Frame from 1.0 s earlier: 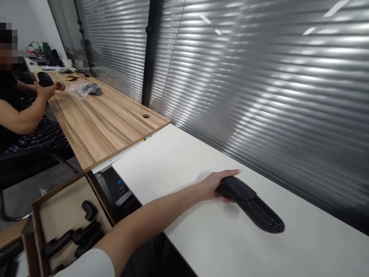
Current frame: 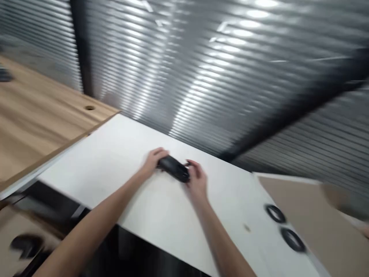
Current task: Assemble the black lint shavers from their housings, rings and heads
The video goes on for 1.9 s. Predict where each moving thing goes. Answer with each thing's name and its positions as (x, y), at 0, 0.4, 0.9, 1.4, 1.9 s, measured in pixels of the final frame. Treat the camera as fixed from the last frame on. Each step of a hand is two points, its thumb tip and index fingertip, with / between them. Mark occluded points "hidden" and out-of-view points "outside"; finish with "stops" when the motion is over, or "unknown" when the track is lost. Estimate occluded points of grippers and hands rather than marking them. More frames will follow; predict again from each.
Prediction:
left hand: (178, 153)/(170, 158) (169, 152)/(164, 160) (160, 151)/(160, 158) (167, 159)/(164, 163) (167, 160)/(164, 164)
right hand: (188, 164)/(184, 163) (184, 168)/(177, 166) (188, 170)/(177, 165) (184, 167)/(175, 164) (191, 165)/(180, 170)

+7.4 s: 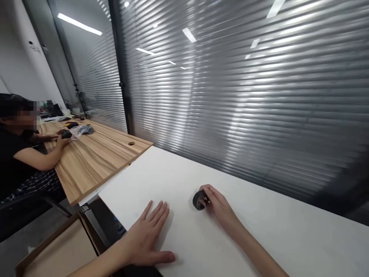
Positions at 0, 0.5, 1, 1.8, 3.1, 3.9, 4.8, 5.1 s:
black toothed plastic ring: (200, 200) (213, 199) (203, 187) (203, 189) (199, 190) (198, 190) (201, 190) (202, 188)
left hand: (174, 262)/(172, 207) (217, 198)/(213, 204) (204, 188)/(202, 191) (203, 179)/(199, 187) (201, 183)/(192, 191) (201, 182)/(192, 190) (201, 184)/(197, 191) (202, 184)/(199, 190)
right hand: (203, 185)/(200, 193) (212, 185)/(209, 190) (209, 185)/(203, 181) (198, 192)/(203, 184) (192, 194)/(199, 187) (192, 195)/(198, 184) (193, 195)/(202, 188) (195, 193)/(200, 187)

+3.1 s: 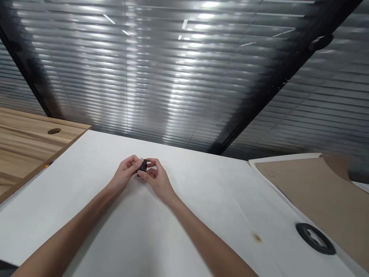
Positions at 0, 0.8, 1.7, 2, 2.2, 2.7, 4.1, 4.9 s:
left hand: (144, 159)/(137, 168) (143, 158)/(138, 168) (144, 160)/(142, 166) (144, 160)/(143, 165) (145, 162)/(146, 164) (144, 162)/(141, 170) (142, 166)/(143, 168) (148, 171)/(143, 171)

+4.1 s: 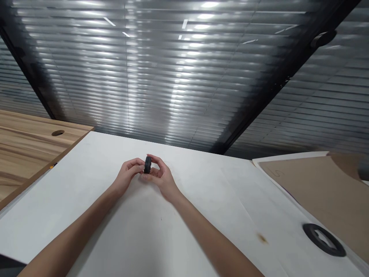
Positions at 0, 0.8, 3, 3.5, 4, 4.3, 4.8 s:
black toothed plastic ring: (148, 165) (147, 165) (120, 146) (116, 146) (140, 165) (140, 168) (140, 168)
left hand: (144, 167)/(145, 169) (150, 172)/(145, 171) (141, 151)/(138, 152) (138, 149)/(132, 155) (153, 175)/(152, 168) (120, 160)/(119, 155) (57, 164)/(65, 162)

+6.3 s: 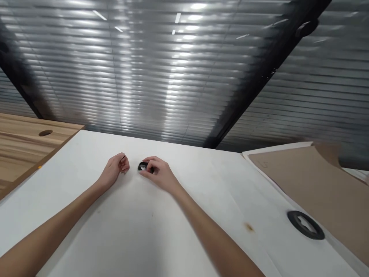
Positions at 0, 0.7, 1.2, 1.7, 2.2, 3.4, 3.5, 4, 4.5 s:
left hand: (125, 153)/(120, 164) (139, 161)/(134, 172) (138, 162)/(135, 175) (139, 167)/(132, 177) (132, 174)/(135, 175) (136, 172)/(134, 179) (135, 172)/(135, 178) (132, 175)/(138, 174) (135, 176)/(136, 178)
right hand: (138, 173)/(149, 176) (141, 176)/(155, 178) (142, 180)/(141, 163) (143, 181)/(139, 165) (144, 184)/(139, 165) (143, 183)/(139, 165) (143, 183)/(138, 165) (143, 183)/(137, 166) (146, 185)/(138, 169)

